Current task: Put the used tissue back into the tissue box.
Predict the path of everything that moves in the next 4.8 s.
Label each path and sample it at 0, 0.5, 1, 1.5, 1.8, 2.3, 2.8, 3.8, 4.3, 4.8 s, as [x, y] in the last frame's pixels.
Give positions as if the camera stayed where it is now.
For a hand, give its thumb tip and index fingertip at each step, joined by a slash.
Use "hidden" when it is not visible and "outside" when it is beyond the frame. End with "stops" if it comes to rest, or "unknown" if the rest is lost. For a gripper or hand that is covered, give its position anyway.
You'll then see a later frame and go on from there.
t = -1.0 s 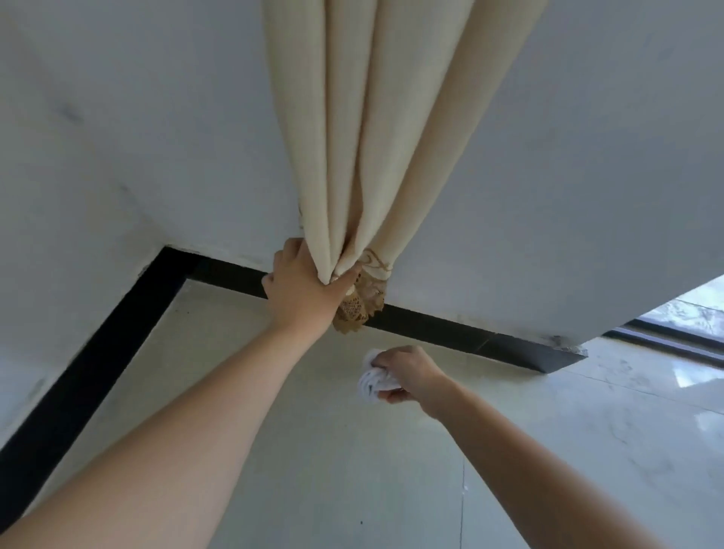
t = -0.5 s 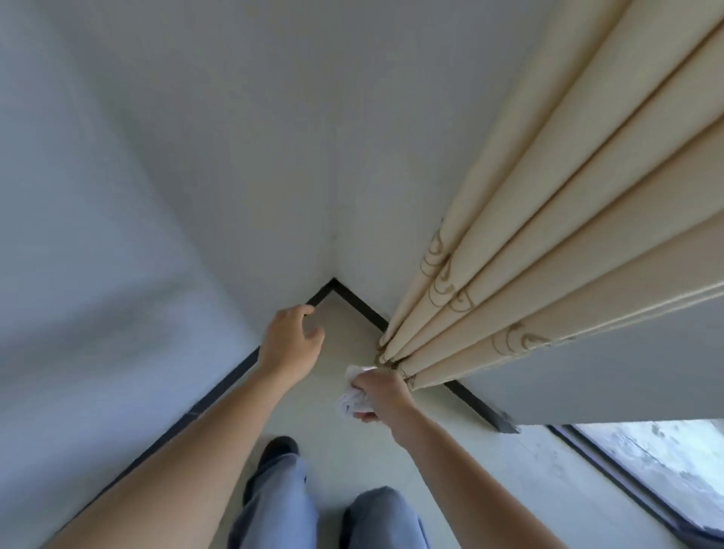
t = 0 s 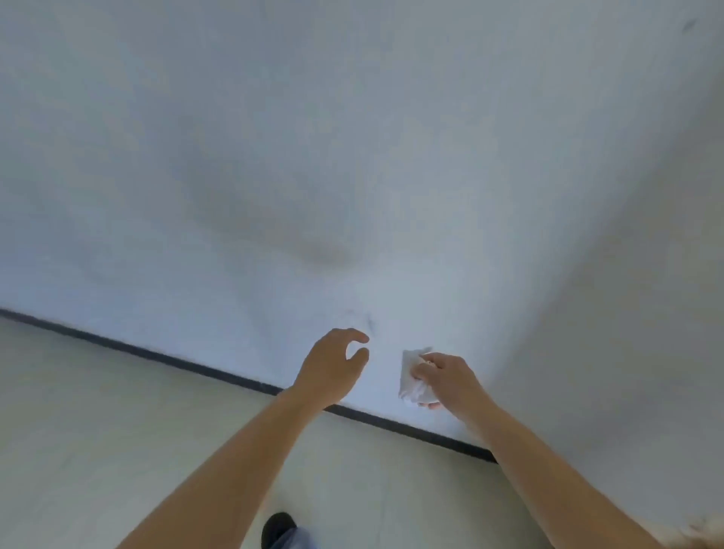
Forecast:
white tissue: [416, 377] outside outside outside outside outside outside outside outside outside
left hand: [364, 347]/[370, 337] outside outside outside outside outside outside outside outside outside
right hand: [420, 370]/[411, 376] outside outside outside outside outside outside outside outside outside

